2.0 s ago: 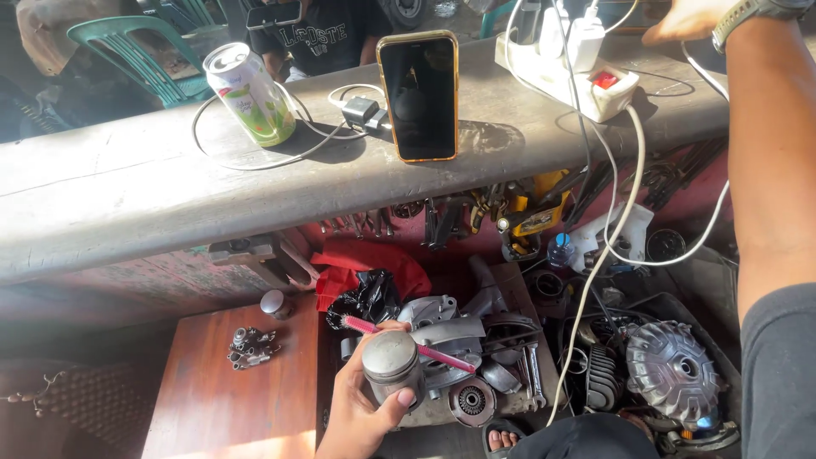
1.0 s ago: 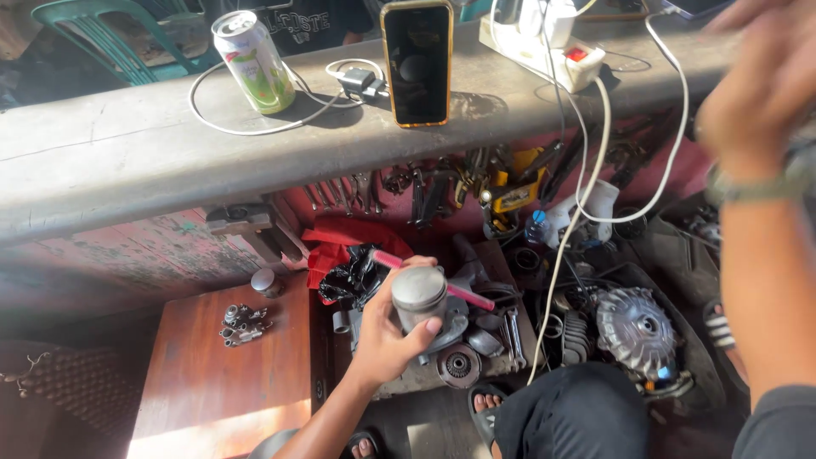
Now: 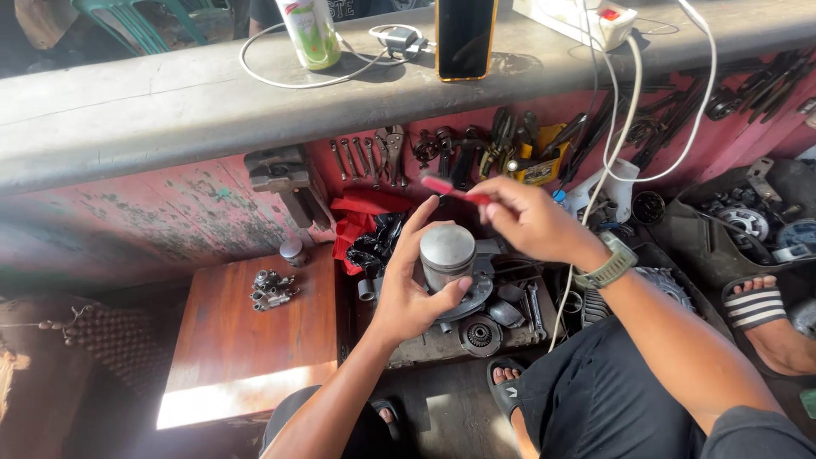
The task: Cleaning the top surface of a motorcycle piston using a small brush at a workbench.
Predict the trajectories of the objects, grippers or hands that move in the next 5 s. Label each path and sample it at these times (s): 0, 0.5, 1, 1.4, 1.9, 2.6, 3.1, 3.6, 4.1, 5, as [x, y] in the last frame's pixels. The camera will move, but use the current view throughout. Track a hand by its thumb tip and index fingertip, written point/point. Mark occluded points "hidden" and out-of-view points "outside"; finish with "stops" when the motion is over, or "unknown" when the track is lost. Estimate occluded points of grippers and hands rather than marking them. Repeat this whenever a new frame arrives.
silver metal piston: [447, 256] [440, 238] [444, 243] [445, 244] [445, 246] [448, 248] [448, 251] [453, 259] [452, 265] [451, 267]
small pink-red brush: [469, 196] [494, 190] [478, 210] [485, 209] [481, 225] [483, 222] [484, 220] [488, 214] [486, 220] [486, 222]
left hand: [471, 280]/[450, 223] [466, 259]/[433, 202] [467, 264]/[440, 206] [467, 266]/[439, 208] [467, 266]/[440, 210] [470, 269]/[443, 213] [473, 275]/[443, 215] [479, 286]/[449, 229] [478, 293]/[450, 240] [479, 293]/[452, 239]
right hand: [490, 209]/[467, 196] [503, 195]/[494, 179] [498, 206]/[479, 203] [501, 204]/[489, 200] [495, 216]/[483, 217] [496, 214]/[484, 214] [495, 213]/[486, 215] [498, 210]/[488, 211] [494, 216]/[484, 219] [493, 218]/[484, 222]

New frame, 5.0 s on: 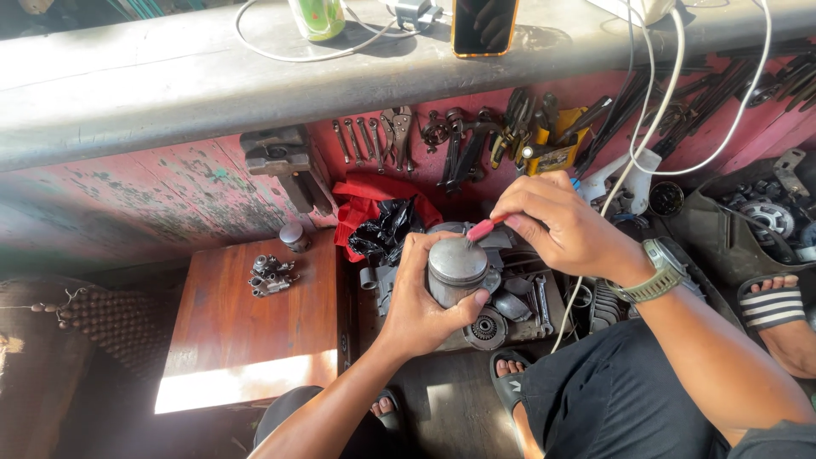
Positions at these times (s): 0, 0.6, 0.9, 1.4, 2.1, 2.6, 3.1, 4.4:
silver metal piston: [456, 269] [465, 261] [480, 255] [472, 253] [467, 254] [464, 257] [462, 257] [469, 260]
left hand: [486, 299]/[458, 238] [490, 281]/[469, 235] [507, 273]/[486, 227] [499, 271]/[481, 226] [493, 270]/[478, 228] [485, 276]/[474, 237] [484, 273]/[473, 235] [498, 283]/[481, 233]
right hand: [505, 217]/[494, 220] [511, 222]/[496, 225] [520, 215]/[505, 218] [520, 210]/[494, 209] [513, 220]/[494, 223] [516, 214]/[485, 209] [510, 220]/[486, 217] [514, 221]/[495, 218]

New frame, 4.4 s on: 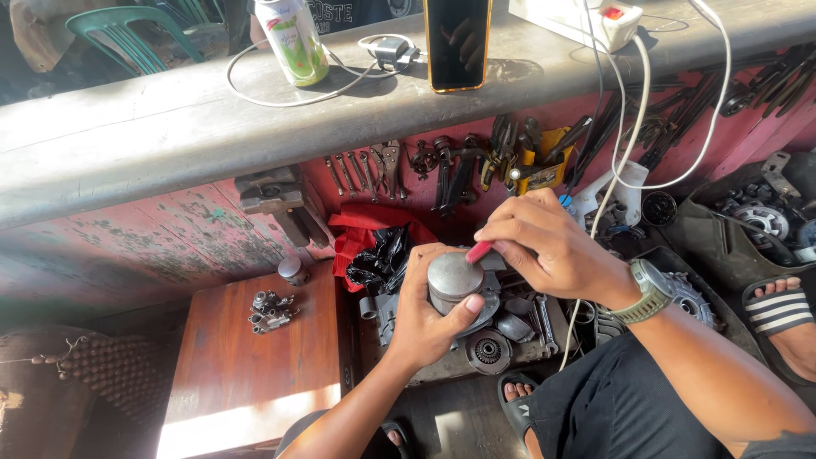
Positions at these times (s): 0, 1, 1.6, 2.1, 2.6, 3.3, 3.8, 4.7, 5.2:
silver metal piston: [455, 280] [454, 270] [449, 265] stops
left hand: [483, 301]/[466, 253] [488, 294]/[454, 236] [481, 290]/[443, 232] [482, 284]/[439, 228] [477, 285]/[434, 226] [479, 287]/[436, 227] [479, 286]/[437, 227] [484, 292]/[400, 219] [483, 291]/[402, 216]
right hand: [494, 240]/[476, 239] [494, 240]/[479, 241] [492, 244]/[480, 246] [491, 241]/[484, 243] [490, 241]/[489, 239] [488, 246]/[482, 246] [489, 240]/[486, 242] [488, 249]/[486, 248] [488, 248]/[488, 250]

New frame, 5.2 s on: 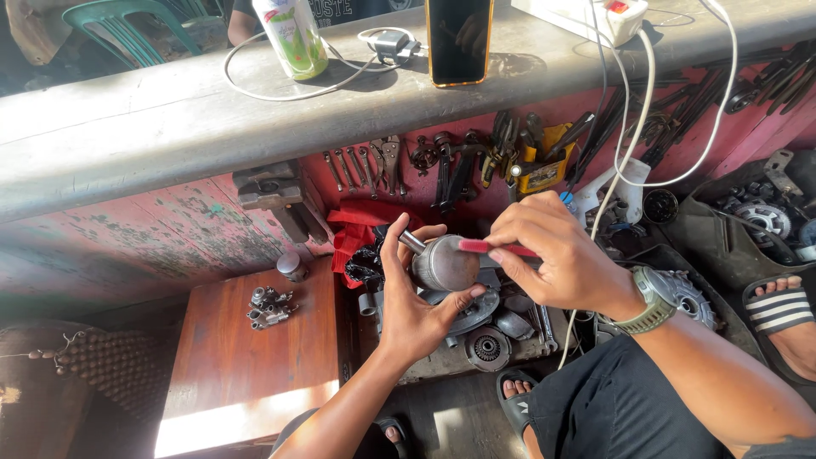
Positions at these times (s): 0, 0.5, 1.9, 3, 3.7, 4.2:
silver metal piston: [447, 264] [451, 265] [452, 267] [454, 269] [455, 276] [453, 280]
left hand: [485, 290]/[403, 214] [487, 295]/[404, 211] [489, 299]/[404, 211] [491, 299]/[405, 211] [487, 310]/[416, 217] [486, 318]/[427, 229]
right hand: [490, 247]/[491, 249] [494, 242]/[489, 245] [493, 248]/[489, 249] [493, 244]/[479, 240] [493, 253]/[467, 238] [489, 250]/[469, 234]

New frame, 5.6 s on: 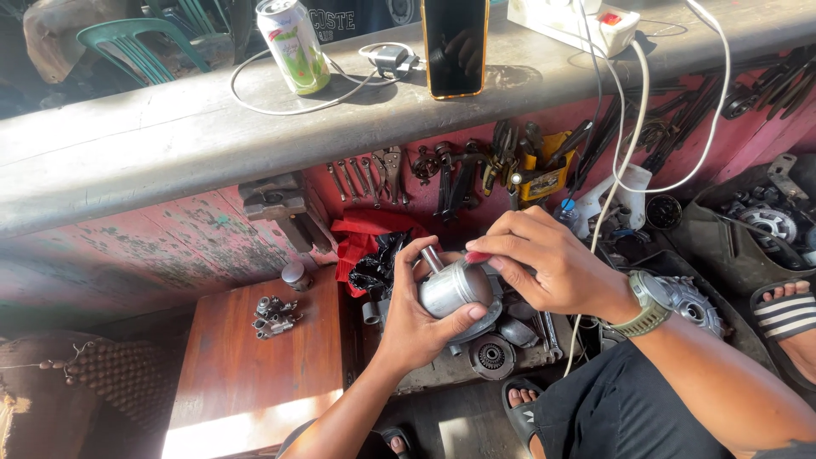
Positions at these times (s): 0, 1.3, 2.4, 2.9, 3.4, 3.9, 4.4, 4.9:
left hand: [485, 312]/[435, 238] [442, 274]/[428, 240] [464, 291]/[428, 238] [469, 299]/[433, 244] [466, 295]/[433, 245] [460, 292]/[434, 244] [464, 295]/[435, 244] [452, 289]/[432, 245]

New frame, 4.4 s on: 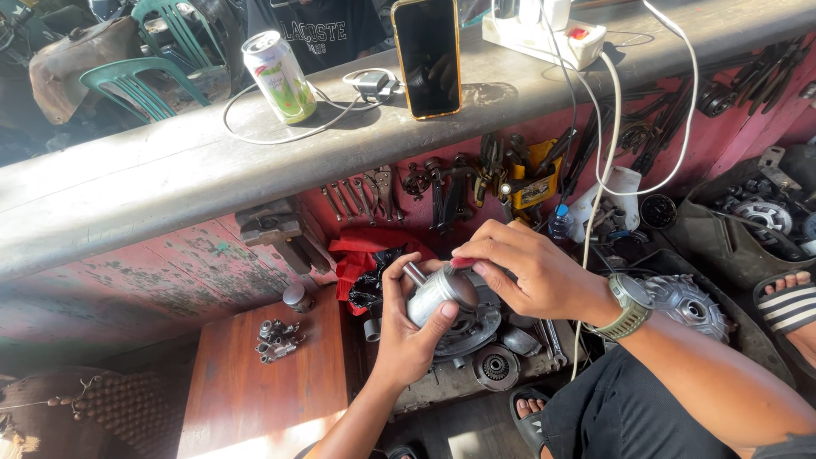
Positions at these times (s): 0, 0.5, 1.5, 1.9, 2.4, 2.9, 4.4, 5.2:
small pink-red brush: [467, 263] [467, 264] [465, 268] [458, 278] [461, 271] stops
left hand: [452, 307]/[422, 258] [441, 301]/[420, 259] [454, 308]/[421, 261] [428, 287]/[417, 257] [416, 278]/[419, 255] [410, 277]/[427, 273] [408, 279]/[401, 257] [458, 314]/[413, 255]
right hand: [476, 267]/[454, 257] [477, 270]/[457, 262] [475, 271]/[454, 262] [469, 282]/[448, 271] [471, 270]/[449, 265] stops

